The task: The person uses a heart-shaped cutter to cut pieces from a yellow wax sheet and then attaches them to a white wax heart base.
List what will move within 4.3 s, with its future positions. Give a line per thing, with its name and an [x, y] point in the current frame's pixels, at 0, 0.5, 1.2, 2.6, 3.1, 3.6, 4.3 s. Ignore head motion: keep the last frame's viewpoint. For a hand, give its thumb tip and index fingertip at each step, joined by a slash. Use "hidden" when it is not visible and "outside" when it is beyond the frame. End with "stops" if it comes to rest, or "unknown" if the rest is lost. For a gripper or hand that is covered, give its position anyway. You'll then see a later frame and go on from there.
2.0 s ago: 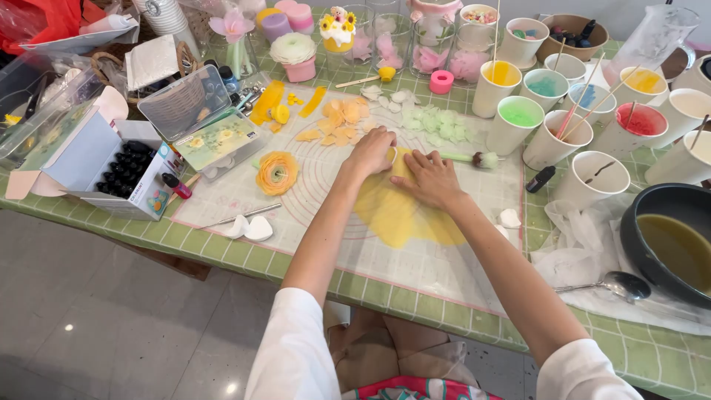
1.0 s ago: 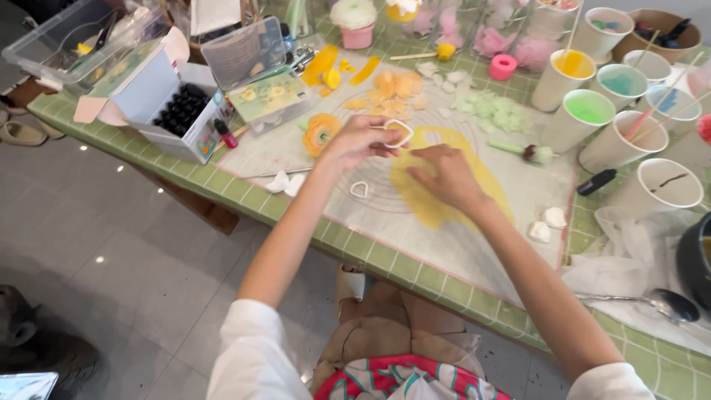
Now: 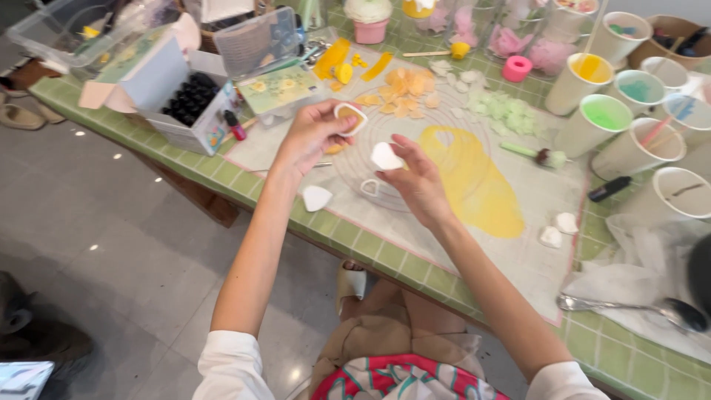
large white heart-shaped cutter: [350, 119] [488, 175] [490, 190] [486, 185] [500, 186] [453, 189] [416, 193]
white heart-shaped mold base, concave: [386, 157] [499, 199] [489, 212] [483, 216] [495, 216] [511, 205] [487, 200]
yellow wax heart piece: [350, 119] [484, 174] [484, 190] [477, 186] [492, 182] [519, 161] [495, 166]
left hand: [352, 117]/[356, 108] [492, 179]/[491, 172] [492, 190]/[491, 187] [487, 181]/[483, 175] [477, 181]/[487, 169] [436, 182]/[442, 171] [488, 163]/[485, 162]
right hand: [390, 172]/[394, 137] [520, 186]/[501, 162] [492, 193]/[491, 175] [493, 187]/[486, 181] [509, 183]/[496, 187] [540, 168]/[527, 169] [529, 170]/[503, 158]

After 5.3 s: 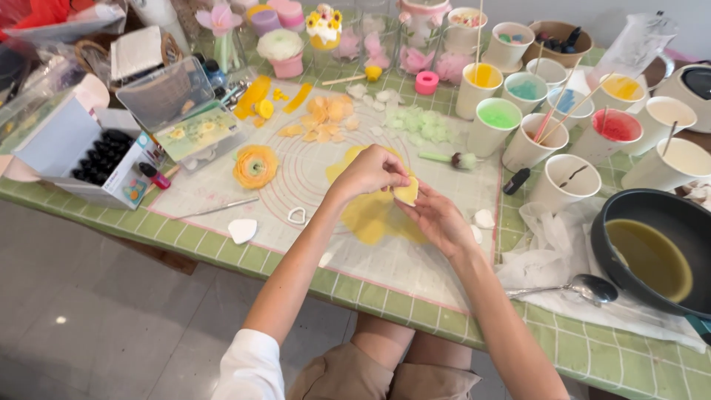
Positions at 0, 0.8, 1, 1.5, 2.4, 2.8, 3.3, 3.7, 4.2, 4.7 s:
white heart-shaped mold base, concave: [407, 194] [410, 192] [409, 194] [403, 196] [412, 203] [412, 201] [423, 190] [421, 193] [428, 188] [418, 193]
white heart-shaped mold top: [242, 230] [242, 230] [242, 230] [242, 230] [396, 198] [402, 196] [419, 181] [413, 184] [419, 179] [409, 185]
left hand: [407, 183]/[403, 181] [405, 186]/[403, 175] [405, 187]/[402, 177] [310, 183]/[309, 181] [397, 213]/[411, 164] [393, 210]/[422, 164] [424, 200]/[418, 171] [418, 192]/[415, 184] [422, 190]/[423, 166] [421, 196]/[415, 182]
right hand: [417, 198]/[403, 177] [421, 194]/[409, 176] [421, 188]/[407, 179] [415, 193]/[403, 181] [425, 189]/[407, 186] [416, 192]/[402, 183] [428, 193]/[426, 175] [426, 195]/[425, 181] [435, 192]/[433, 173] [430, 196]/[417, 171]

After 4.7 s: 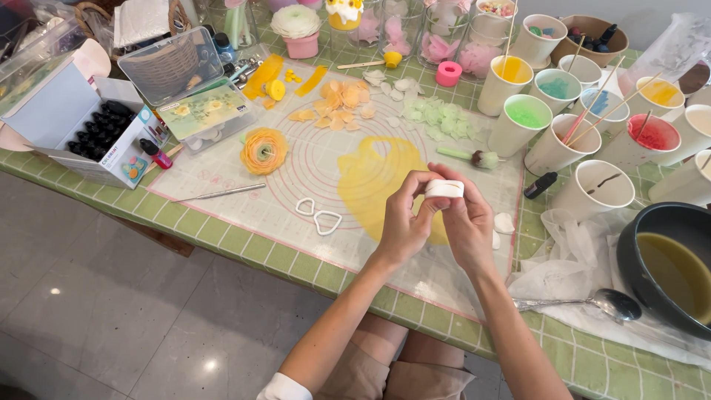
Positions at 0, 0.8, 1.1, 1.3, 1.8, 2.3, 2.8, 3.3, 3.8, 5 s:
white heart-shaped mold base, concave: [444, 192] [457, 185] [458, 190] [459, 192] [453, 193] [449, 188] [444, 184] [441, 188] [433, 199] [430, 201]
white heart-shaped mold top: [444, 186] [456, 178] [457, 185] [458, 186] [452, 188] [446, 180] [431, 183] [375, 222] hidden hidden
yellow wax heart piece: hidden hidden hidden hidden hidden hidden hidden [440, 187] [429, 198] [416, 187]
left hand: [448, 196]/[442, 180] [458, 188]/[457, 173] [446, 193]/[455, 178] [450, 193]/[461, 181] [445, 195]/[458, 182] [450, 184]/[446, 170] [428, 181]/[414, 163] [383, 227]/[374, 209] [421, 195]/[418, 180] [414, 193]/[412, 178]
right hand: [458, 196]/[444, 168] [475, 186]/[463, 164] [477, 187]/[459, 177] [481, 186]/[459, 178] [476, 186]/[454, 178] [465, 187]/[452, 169] [438, 197]/[441, 169] [456, 191]/[438, 172] [449, 200]/[426, 183] [446, 187]/[417, 177]

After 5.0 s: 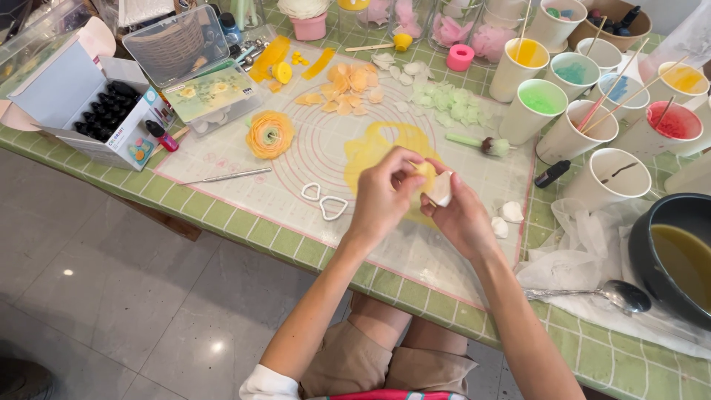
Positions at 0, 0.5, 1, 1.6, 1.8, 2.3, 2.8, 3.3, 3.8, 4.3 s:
large white heart-shaped cutter: [332, 208] [332, 208] [332, 208] [332, 208] [332, 208] [332, 208] [332, 208] [334, 208] [351, 152] [373, 142]
white heart-shaped mold base, concave: [440, 190] [447, 209] [452, 206] [458, 205] [459, 206] [466, 199] [475, 186] [487, 185] [494, 186] [484, 187]
yellow wax heart piece: [425, 174] [419, 168] [421, 177] [423, 173] [424, 177] [384, 153] [324, 143] [316, 144] stops
left hand: [423, 181]/[422, 165] [418, 172]/[414, 153] [420, 172]/[411, 149] [422, 171]/[416, 151] [425, 171]/[413, 149] [388, 150]/[380, 153] [314, 133]/[312, 127] [340, 196]/[321, 191] [347, 166]/[347, 140] [369, 157]/[375, 132]
right hand: [457, 176]/[427, 165] [424, 195]/[427, 183] [430, 191]/[445, 176] [434, 188]/[440, 178] [434, 189]/[440, 178] [445, 183]/[450, 165] [492, 166]/[468, 166] [506, 167]/[483, 166] [514, 169]/[492, 167] [501, 169]/[481, 169]

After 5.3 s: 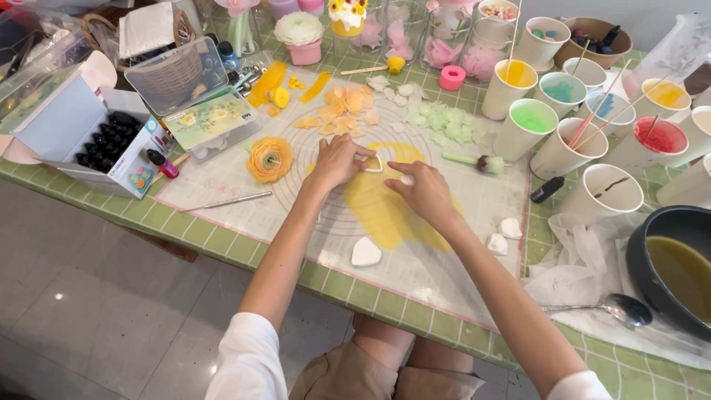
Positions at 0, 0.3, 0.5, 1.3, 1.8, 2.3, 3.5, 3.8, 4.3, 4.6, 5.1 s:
large white heart-shaped cutter: [372, 163] [371, 162] [370, 164] [369, 162] [367, 164] [371, 167] [374, 162] [414, 185] [421, 201] [416, 205] [422, 205]
white heart-shaped mold base, concave: [407, 179] hidden hidden hidden hidden [424, 170] [449, 202] [448, 207] [455, 210] [455, 212] [450, 212]
yellow wax heart piece: hidden hidden hidden hidden hidden [371, 168] [372, 159] [411, 181] [419, 196] [415, 199] [422, 200]
left hand: [363, 168]/[373, 156] [365, 171]/[372, 157] [367, 172]/[371, 159] [363, 175]/[368, 160] [360, 179]/[366, 164] [365, 176]/[372, 160] [371, 156]/[368, 144] [408, 177]/[406, 165] [428, 194]/[427, 178] [424, 201]/[424, 184] [424, 188]/[424, 187]
right hand: [386, 185]/[391, 165] [377, 176]/[382, 155] [376, 176]/[381, 158] [375, 177]/[382, 161] [372, 178]/[379, 163] [446, 135]/[411, 149] [461, 186]/[444, 182] [434, 201]/[431, 177] [433, 204]/[430, 184] [430, 206]/[429, 189] [438, 199]/[428, 204]

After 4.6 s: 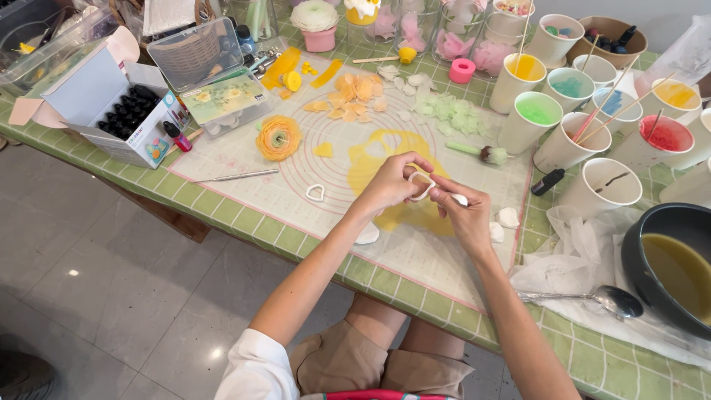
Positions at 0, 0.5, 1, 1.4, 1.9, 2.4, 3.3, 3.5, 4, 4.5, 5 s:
large white heart-shaped cutter: [420, 186] [426, 186] [428, 188] [428, 183] [423, 169] [407, 200] [397, 206] [399, 213] [406, 203] [408, 212] [403, 208]
white heart-shaped mold base, concave: [458, 199] [453, 199] [451, 199] [449, 202] [452, 204] [462, 197] [465, 199] [466, 200] [459, 201] [448, 201] [443, 200]
yellow wax heart piece: [420, 186] [426, 186] [428, 188] [426, 182] [435, 178] [444, 171] [449, 171] [449, 172] [446, 172] [448, 199] [442, 199]
left hand: [428, 187]/[429, 172] [429, 173]/[429, 173] [430, 175]/[433, 174] [424, 169]/[429, 169] [410, 161]/[416, 158] [421, 167]/[426, 179] [422, 174]/[409, 196] [433, 196]/[420, 195] [434, 179]/[429, 182] [444, 201]/[442, 202] [432, 196]/[427, 195]
right hand: [433, 192]/[433, 175] [442, 185]/[432, 191] [442, 187]/[429, 187] [440, 186]/[426, 187] [448, 185]/[436, 176] [458, 180]/[450, 169] [457, 184]/[454, 170] [459, 183]/[455, 173] [466, 183]/[450, 178] [461, 179]/[437, 180] [461, 179]/[442, 184]

